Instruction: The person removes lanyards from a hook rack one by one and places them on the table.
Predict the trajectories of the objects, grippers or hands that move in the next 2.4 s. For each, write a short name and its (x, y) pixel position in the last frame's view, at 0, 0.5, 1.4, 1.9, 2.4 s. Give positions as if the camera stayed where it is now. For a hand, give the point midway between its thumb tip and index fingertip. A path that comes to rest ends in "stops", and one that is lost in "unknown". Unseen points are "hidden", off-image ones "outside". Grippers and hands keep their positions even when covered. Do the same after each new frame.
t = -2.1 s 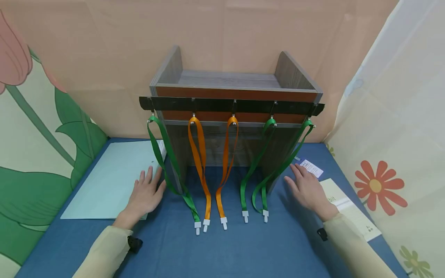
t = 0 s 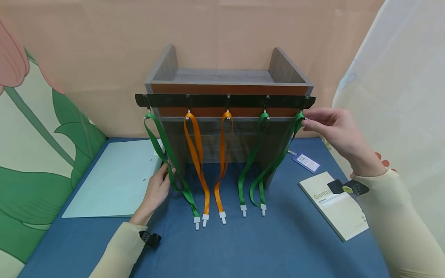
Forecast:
green lanyard: (279, 159) (283, 160) (314, 153) (328, 127) (326, 119)
right hand: (300, 120) (305, 119) (344, 93) (364, 69) (361, 60)

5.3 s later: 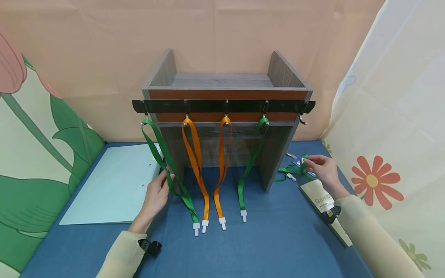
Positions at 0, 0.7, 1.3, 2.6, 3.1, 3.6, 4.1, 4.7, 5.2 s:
green lanyard: (250, 163) (250, 163) (250, 163) (250, 163) (252, 162) (263, 161) (277, 162) (306, 157) (333, 146)
right hand: (302, 159) (295, 176) (294, 179) (266, 135) (263, 130) (276, 125) (294, 116) (332, 101) (365, 83)

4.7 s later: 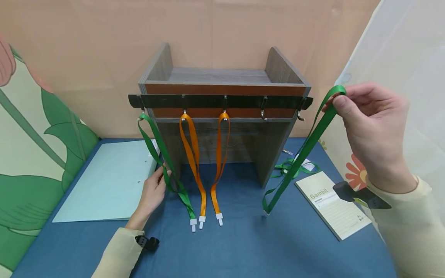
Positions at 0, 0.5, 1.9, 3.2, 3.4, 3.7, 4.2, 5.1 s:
green lanyard: (303, 153) (330, 142) (335, 170) (313, 196) (311, 196) (310, 195) (308, 195) (315, 195)
right hand: (331, 97) (363, 80) (355, 120) (310, 182) (309, 189) (309, 194) (307, 197) (289, 178)

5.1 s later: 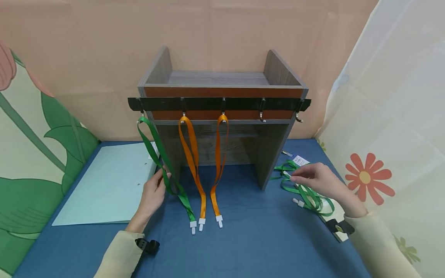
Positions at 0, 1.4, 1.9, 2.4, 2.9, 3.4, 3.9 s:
orange lanyard: (219, 168) (219, 168) (219, 167) (221, 167) (237, 163) (255, 157) (289, 142)
right hand: (288, 179) (226, 129) (222, 123) (226, 123) (248, 111) (272, 99) (308, 86)

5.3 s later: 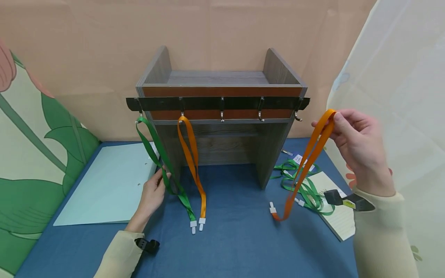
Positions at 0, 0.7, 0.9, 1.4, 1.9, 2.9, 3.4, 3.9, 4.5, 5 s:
orange lanyard: (303, 170) (293, 193) (290, 197) (280, 212) (277, 215) (275, 219) (268, 224) stops
right hand: (327, 116) (304, 137) (299, 143) (286, 160) (280, 180) (274, 207) (258, 185) (221, 157) (190, 132) (180, 126)

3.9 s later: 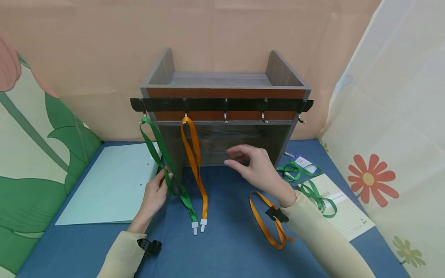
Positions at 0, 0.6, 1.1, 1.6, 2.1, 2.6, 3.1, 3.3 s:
orange lanyard: (196, 169) (196, 169) (194, 169) (197, 169) (201, 169) (210, 163) (219, 153) (229, 144)
right hand: (223, 159) (193, 133) (184, 127) (188, 127) (195, 127) (208, 113) (223, 94) (229, 87)

